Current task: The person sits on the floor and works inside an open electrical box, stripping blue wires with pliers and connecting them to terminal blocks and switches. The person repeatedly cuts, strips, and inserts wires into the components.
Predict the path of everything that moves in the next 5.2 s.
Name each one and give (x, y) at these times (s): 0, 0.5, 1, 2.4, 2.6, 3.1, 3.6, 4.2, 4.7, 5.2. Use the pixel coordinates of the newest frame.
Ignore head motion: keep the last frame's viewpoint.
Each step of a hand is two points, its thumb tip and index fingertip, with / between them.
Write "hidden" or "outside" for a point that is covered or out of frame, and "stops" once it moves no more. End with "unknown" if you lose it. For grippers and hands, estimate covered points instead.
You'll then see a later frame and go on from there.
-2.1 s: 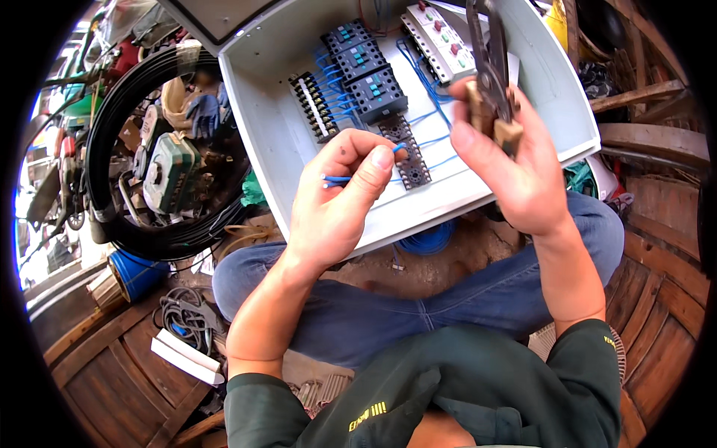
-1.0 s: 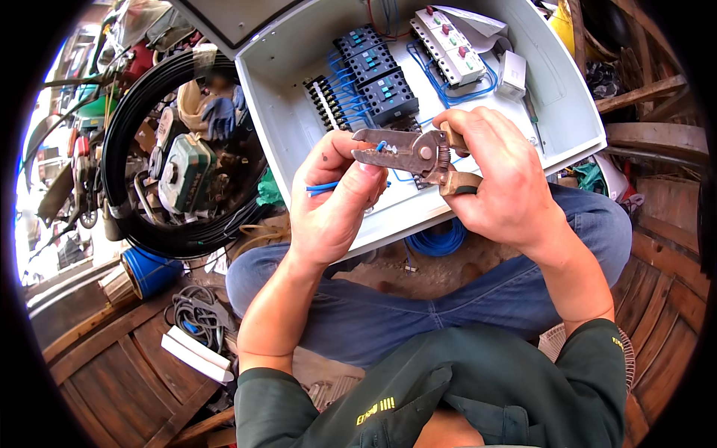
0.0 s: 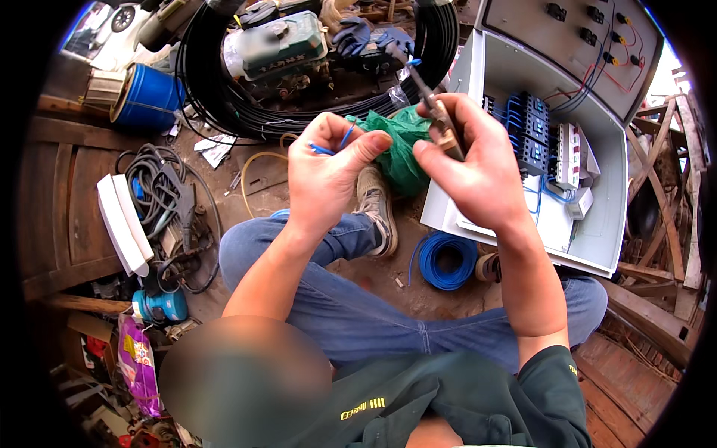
wire stripping pliers with tan handles: (438, 114) (481, 126) (436, 105) (478, 86) (456, 112) (441, 151) (444, 153) (437, 154) (432, 134) (465, 141)
bunch of short blue wires: (334, 147) (383, 127) (407, 146) (393, 150) (373, 142) (359, 158) (363, 158) (359, 160) (346, 146) (368, 114)
left hand: (383, 136)/(359, 138) (387, 129)/(406, 117) (424, 153)/(436, 161) (423, 147)/(416, 144) (405, 134)/(411, 137) (393, 142)/(399, 138) (396, 146)/(404, 140) (395, 150)/(401, 140) (406, 140)/(376, 145) (375, 123)/(388, 109)
right hand: (421, 148)/(424, 118) (450, 161)/(455, 136) (421, 133)/(424, 95) (444, 131)/(445, 101) (440, 142)/(451, 106) (451, 175)/(455, 128) (460, 178)/(461, 131) (455, 173)/(456, 140) (430, 158)/(438, 128) (448, 169)/(455, 134)

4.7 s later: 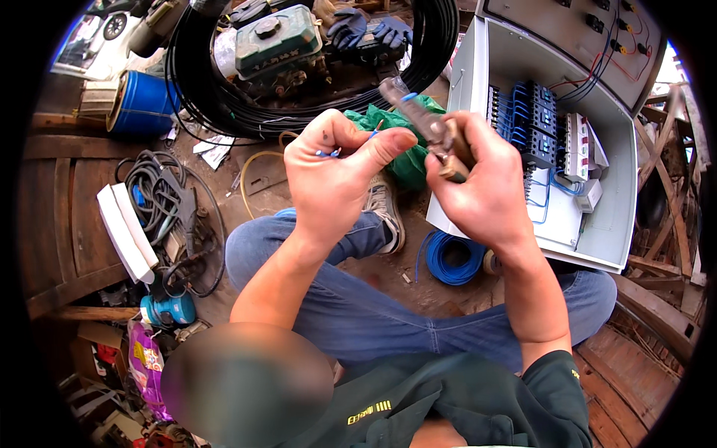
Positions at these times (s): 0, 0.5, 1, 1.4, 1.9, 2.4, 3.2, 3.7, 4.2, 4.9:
wire stripping pliers with tan handles: (435, 132) (471, 139) (444, 140) (454, 143) (453, 146) (451, 147) (491, 119) (433, 119) (419, 133) (447, 164)
bunch of short blue wires: (342, 150) (364, 112) (387, 110) (368, 115) (386, 128) (384, 129) (359, 131) (357, 138) (378, 146) (419, 193)
left hand: (406, 142)/(374, 147) (373, 122)/(386, 107) (393, 129)/(410, 116) (381, 118)/(386, 116) (399, 137)/(408, 129) (398, 142)/(406, 131) (416, 140)/(383, 132) (316, 92)/(356, 126) (324, 98)/(363, 123) (428, 178)/(439, 178)
right hand: (434, 159)/(441, 125) (454, 169)/(460, 131) (466, 168)/(463, 126) (465, 171)/(462, 129) (467, 173)/(464, 128) (467, 170)/(461, 127) (447, 148)/(455, 118) (395, 152)/(403, 130) (383, 157)/(393, 133) (437, 161)/(423, 133)

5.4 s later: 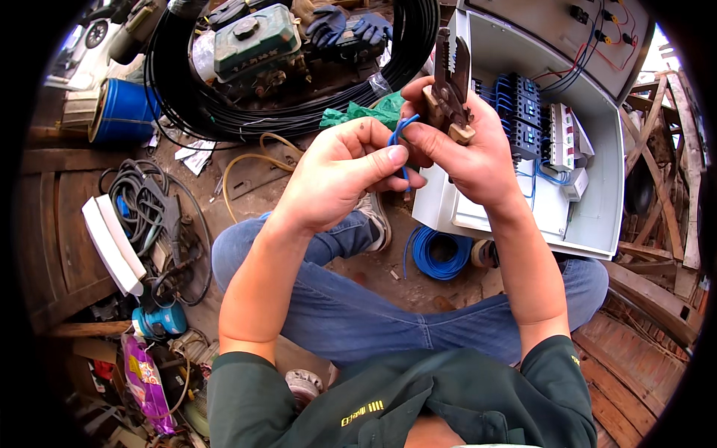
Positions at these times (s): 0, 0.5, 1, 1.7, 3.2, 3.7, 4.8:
wire stripping pliers with tan handles: (450, 95) (477, 94) (473, 102) (454, 109) (428, 164) (422, 171) (432, 153)
bunch of short blue wires: (398, 142) (388, 129) (399, 136) (396, 128) (384, 155) (365, 169) (376, 117)
left hand: (401, 147)/(405, 150) (391, 135)/(384, 109) (400, 144)/(399, 131) (395, 135)/(401, 137) (388, 154)/(391, 151) (386, 161)/(380, 156) (369, 123)/(366, 112)
right hand: (408, 128)/(410, 96) (421, 120)/(431, 89) (419, 120)/(429, 94) (417, 129)/(426, 101) (433, 183)/(441, 146) (417, 197)/(423, 166) (418, 177)/(434, 142)

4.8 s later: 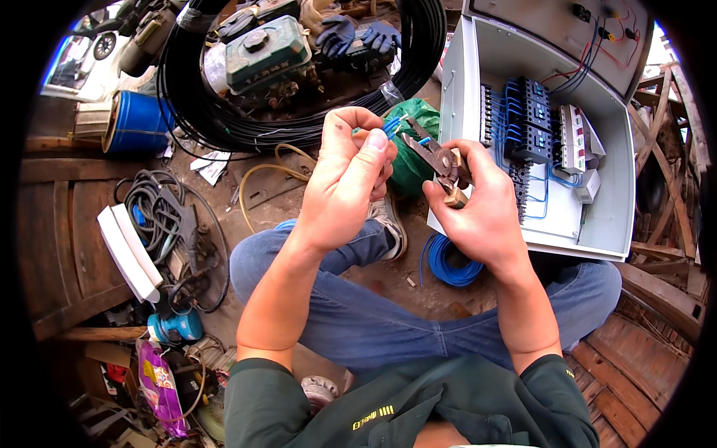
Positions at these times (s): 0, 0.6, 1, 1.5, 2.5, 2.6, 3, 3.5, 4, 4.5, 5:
wire stripping pliers with tan handles: (444, 162) (432, 153) (429, 152) (427, 153) (435, 147) (437, 136) (422, 216) (582, 197) (543, 212) stops
bunch of short blue wires: (388, 129) (395, 131) (395, 133) (393, 133) (359, 155) (354, 134) (325, 104) (391, 128) (550, 127) (548, 103) (540, 80)
green-handled screwdriver: hidden hidden hidden hidden (585, 219) (585, 219) (585, 219) (585, 219) (585, 219) (577, 228) (615, 207)
left hand: (382, 135)/(378, 124) (387, 138)/(384, 125) (390, 139)/(389, 124) (388, 140)/(389, 130) (402, 152)/(369, 140) (399, 144)/(363, 125) (326, 113)/(339, 103) (382, 104)/(401, 108) (550, 99)/(556, 113) (540, 83)/(546, 91) (533, 61)/(537, 66)
right hand: (431, 186)/(446, 151) (427, 177)/(442, 138) (427, 176)/(441, 140) (425, 178)/(438, 145) (417, 175)/(427, 146) (414, 168)/(426, 129) (413, 227)/(408, 152) (570, 223)/(573, 193) (568, 214)/(566, 207) (577, 222)/(575, 223) (610, 208)/(611, 214)

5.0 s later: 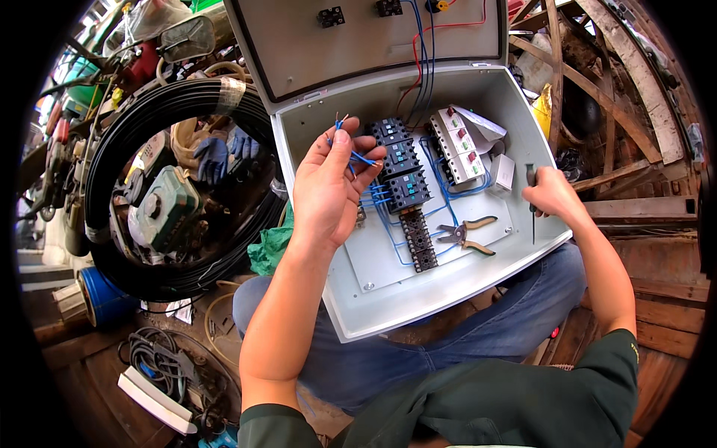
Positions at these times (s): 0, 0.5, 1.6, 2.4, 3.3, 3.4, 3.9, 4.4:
bunch of short blue wires: (353, 153) (376, 156) (383, 203) (374, 240) stops
single short blue wire: hidden (391, 163) (431, 181) (384, 23) (356, 9) (358, 10) (353, 11) (348, 11)
green-handled screwdriver: (532, 193) (458, 174) (494, 161) (431, 23) outside outside outside outside
left hand: (339, 133)/(354, 126) (366, 133)/(377, 127) (390, 206)/(383, 209) (331, 26)/(319, 4) (349, 19)/(343, 12) (350, 18)/(344, 11) (345, 19)/(337, 9) (345, 18)/(337, 9)
right hand: (532, 190)/(536, 193) (432, 178)/(429, 159) (457, 179)/(462, 182) (422, 33)/(428, 20) outside outside outside outside

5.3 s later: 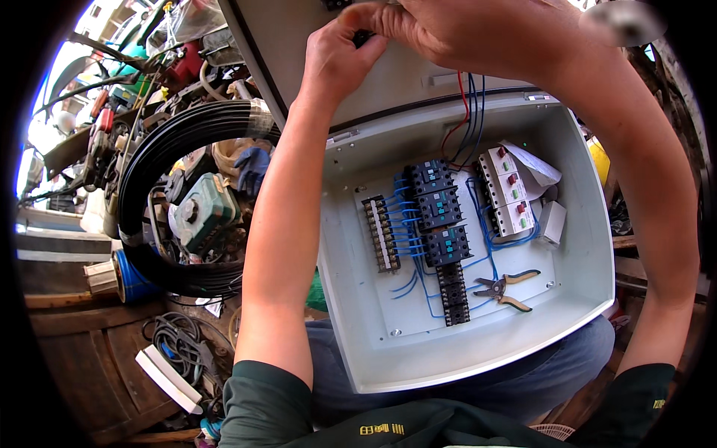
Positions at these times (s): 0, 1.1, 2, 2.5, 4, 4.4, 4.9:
green-handled screwdriver: hidden hidden hidden hidden (373, 19) (351, 25) (352, 26)
left hand: (384, 40)/(372, 29) (345, 60)/(323, 23) (345, 62)/(318, 27) (347, 62)/(319, 26) (382, 40)/(376, 25) (383, 32)/(375, 25) (383, 33)/(378, 25)
right hand: (424, 5)/outside (385, 49)/(372, 20) (394, 69)/(394, 24) (393, 40)/(391, 21) (413, 32)/(409, 15) (344, 8)/outside (376, 21)/(379, 7)

